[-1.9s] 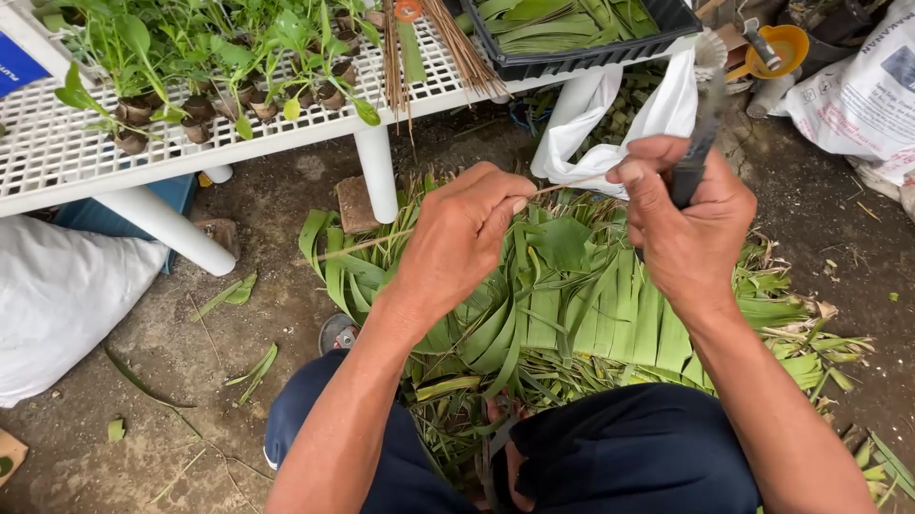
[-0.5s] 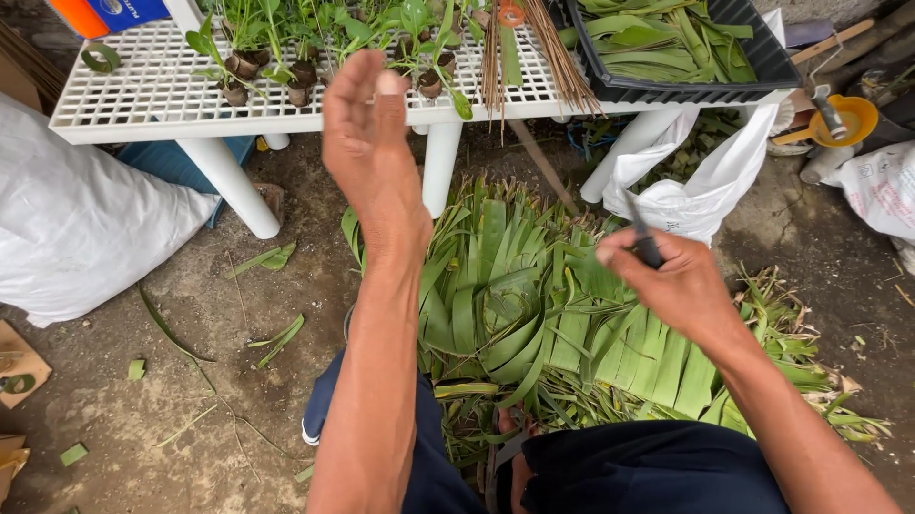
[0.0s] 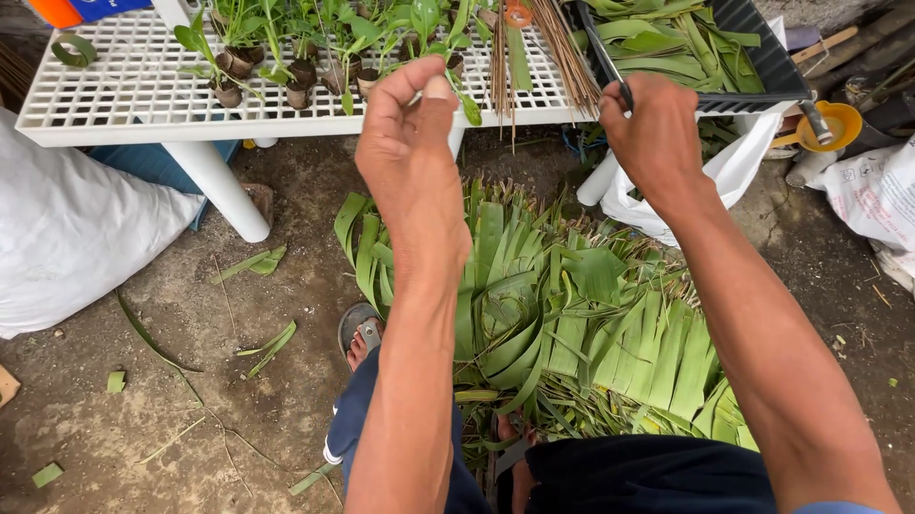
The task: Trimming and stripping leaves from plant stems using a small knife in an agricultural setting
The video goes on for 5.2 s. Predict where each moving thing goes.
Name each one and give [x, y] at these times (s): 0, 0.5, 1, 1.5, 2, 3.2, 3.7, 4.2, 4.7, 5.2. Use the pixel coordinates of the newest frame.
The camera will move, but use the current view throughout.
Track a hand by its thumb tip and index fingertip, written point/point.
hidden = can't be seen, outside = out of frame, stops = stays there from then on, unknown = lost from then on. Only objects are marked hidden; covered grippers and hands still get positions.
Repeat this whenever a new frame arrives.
small knife with black handle: [610, 69] [567, 84] [563, 112] [578, 109] [630, 153] [720, 245] [690, 221] [739, 247] [710, 240] [721, 249]
thin brown leaf-rib stick: hidden hidden hidden [540, 105] [587, 100] [533, 195] [515, 236] [574, 235] [584, 226] [597, 214]
left hand: [450, 94]/[442, 68] [442, 83]/[439, 62] [487, 89]/[490, 72] [483, 87]/[488, 72] [497, 114]/[506, 106] [634, 234]/[650, 232] [652, 228]/[645, 237] [659, 266]/[675, 263] [586, 164]/[592, 141] [676, 256]/[694, 249]
right hand: [612, 102]/[616, 102] [560, 109]/[560, 113] [530, 129]/[541, 124] [538, 131]/[549, 131] [594, 162]/[591, 170] [661, 250]/[667, 238] [660, 230]/[658, 231] [691, 269]/[682, 258] [716, 259]/[672, 246] [722, 278]/[730, 255]

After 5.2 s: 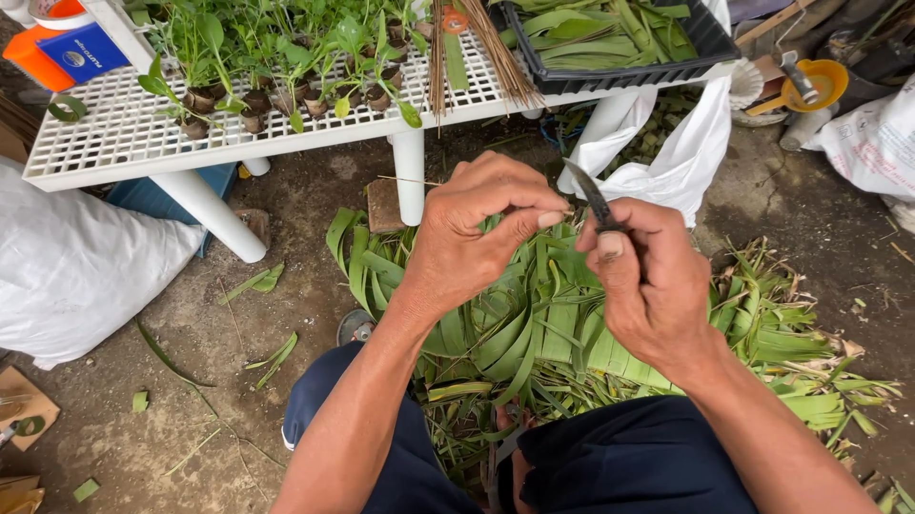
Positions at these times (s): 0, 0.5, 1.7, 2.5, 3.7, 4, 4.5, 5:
small knife with black handle: [600, 211] [592, 215] [589, 225] [581, 233] [575, 217] [576, 219] [577, 228] [596, 216]
thin brown leaf-rib stick: [475, 193] [493, 209] [483, 218] [481, 229] [498, 216] [504, 216] [524, 223] [556, 220]
left hand: [555, 222]/[562, 213] [561, 227]/[568, 218] [555, 228]/[562, 222] [554, 231]/[557, 232] [563, 218]/[564, 222] [563, 221]/[559, 221] [556, 227]/[560, 232] [543, 223]/[548, 221]
right hand: [605, 238]/[609, 216] [594, 244]/[603, 213] [584, 245]/[604, 216] [572, 245]/[587, 227] [582, 233]/[584, 196] [577, 229]/[578, 200] [574, 234]/[578, 207] [603, 230]/[615, 200]

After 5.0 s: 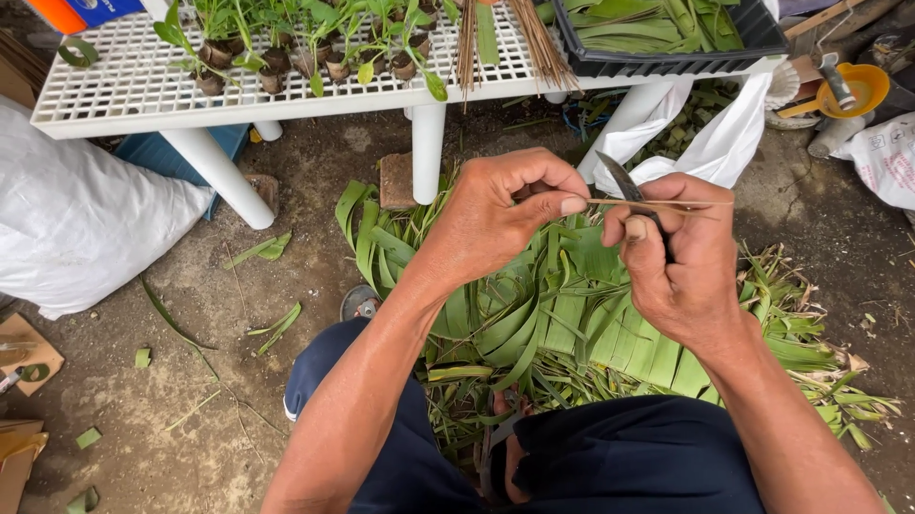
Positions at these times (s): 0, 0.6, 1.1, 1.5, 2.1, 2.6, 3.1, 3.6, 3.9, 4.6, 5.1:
small knife with black handle: [635, 200] [626, 201] [634, 200] [622, 208] [626, 192] [629, 178] [634, 183] [604, 191] [608, 191] [619, 189] [650, 138]
thin brown leaf-rib stick: [592, 201] [637, 201] [704, 205] [724, 213] [661, 212] [723, 166] [721, 178] [727, 172] [677, 179] [552, 186] [596, 100]
left hand: [579, 204]/[586, 202] [574, 214]/[581, 208] [580, 213]/[585, 214] [600, 228]/[599, 161] [616, 204]/[629, 188] [565, 188]/[571, 150] [565, 185]/[568, 191] [591, 192]/[583, 164] [597, 197]/[603, 184] [523, 159]/[530, 153] [487, 227]/[493, 189]
right hand: [640, 216]/[657, 184] [632, 219]/[637, 191] [635, 226]/[652, 190] [616, 227]/[600, 242] [599, 219]/[613, 211] [631, 204]/[641, 171] [630, 206]/[644, 176] [603, 209]/[612, 176] [579, 229]/[595, 206] [617, 196]/[585, 220] [619, 155]/[623, 173]

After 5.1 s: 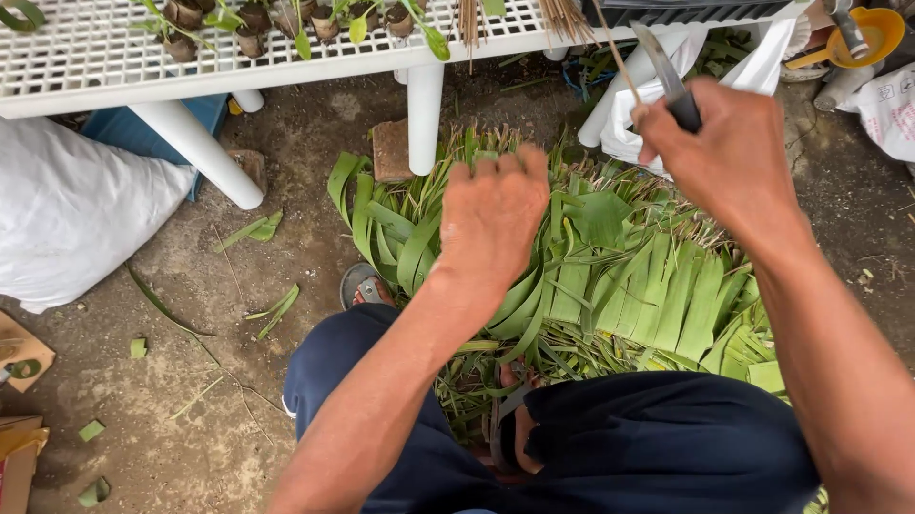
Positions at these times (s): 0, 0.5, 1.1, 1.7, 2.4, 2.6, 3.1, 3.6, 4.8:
small knife with black handle: [678, 97] [600, 31] outside outside outside outside outside outside [728, 202]
thin brown leaf-rib stick: hidden hidden hidden hidden hidden hidden hidden outside [463, 144]
left hand: [494, 200]/[501, 157] [508, 256]/[487, 217] [511, 267]/[496, 215] [518, 278]/[504, 213] [525, 283]/[508, 218] [527, 284]/[511, 222] [534, 286]/[521, 222] [545, 253]/[523, 211] [586, 188]/[613, 171]

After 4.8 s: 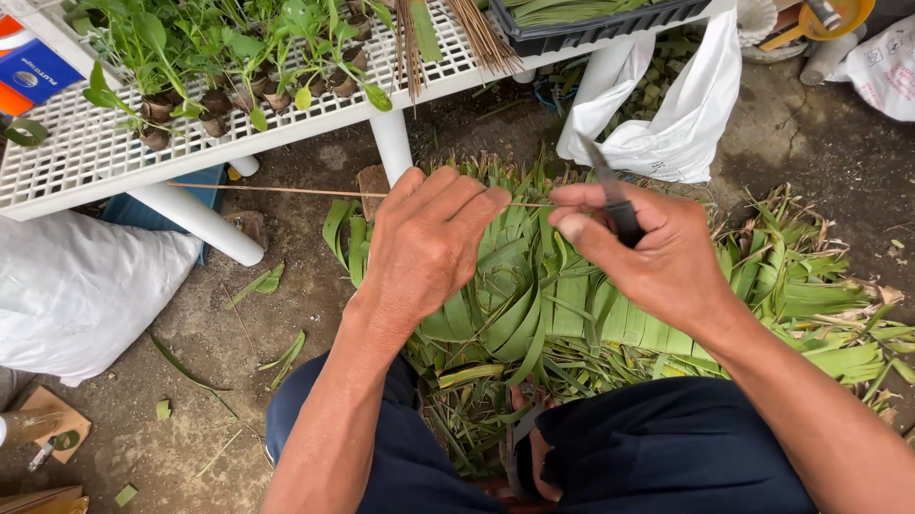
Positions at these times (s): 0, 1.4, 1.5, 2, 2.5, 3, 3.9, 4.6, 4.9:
small knife with black handle: [618, 204] [589, 179] [578, 173] [580, 166] [551, 171] [557, 187] [547, 203] [544, 219] [539, 242]
thin brown leaf-rib stick: [365, 194] [463, 205] [457, 203] [428, 198] [396, 191] [420, 197] [408, 198] [396, 197] [386, 174]
left hand: [486, 213]/[504, 194] [525, 211]/[525, 205] [488, 196]/[477, 186] [308, 127]/[293, 113] [491, 185]/[489, 181] [511, 191]/[517, 192] [509, 202]/[519, 207] [499, 213]/[508, 219] [490, 223]/[507, 229]
right hand: [573, 228]/[559, 198] [550, 205]/[547, 204] [539, 197]/[540, 203] [568, 177]/[557, 183] [555, 204]/[536, 173] [569, 210]/[551, 186] [556, 224]/[544, 201] [547, 235]/[536, 219] [543, 251]/[544, 214]

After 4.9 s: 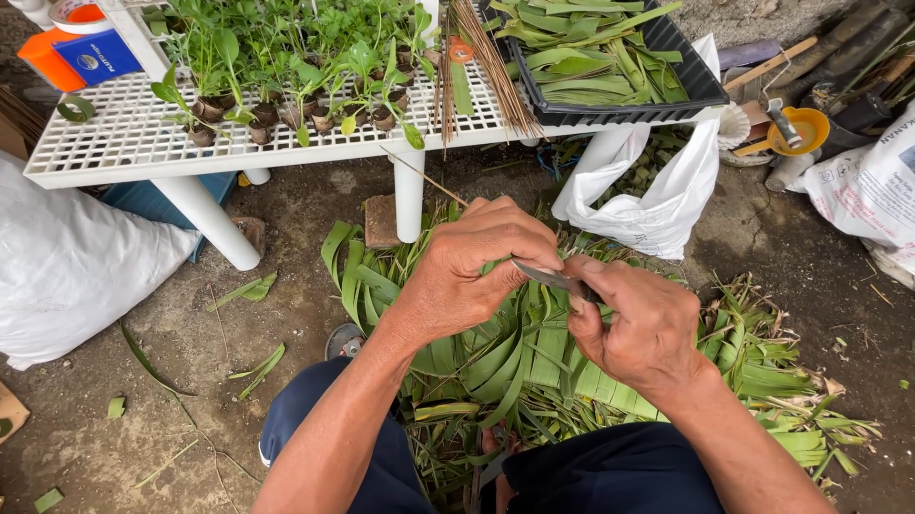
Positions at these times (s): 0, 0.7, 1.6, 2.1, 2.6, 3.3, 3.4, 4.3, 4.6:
small knife with black handle: [572, 286] [579, 272] [579, 271] [579, 271] [576, 265] [602, 244] [593, 243] [594, 245] [613, 238]
thin brown leaf-rib stick: [465, 204] [463, 219] [466, 220] [470, 221] [473, 228] [516, 241] [514, 242] [535, 247] [562, 234]
left hand: [549, 261]/[563, 269] [550, 256]/[556, 263] [553, 255]/[555, 266] [555, 258]/[554, 268] [564, 258]/[561, 269] [569, 244]/[574, 246] [573, 245]/[575, 248] [571, 251]/[576, 246] [561, 248]/[564, 225]
right hand: [576, 294]/[579, 262] [573, 284]/[574, 269] [576, 281]/[572, 270] [579, 281]/[581, 263] [576, 278]/[580, 262] [604, 262]/[609, 233] [597, 261]/[601, 230] [592, 266]/[605, 238] [612, 264]/[626, 232]

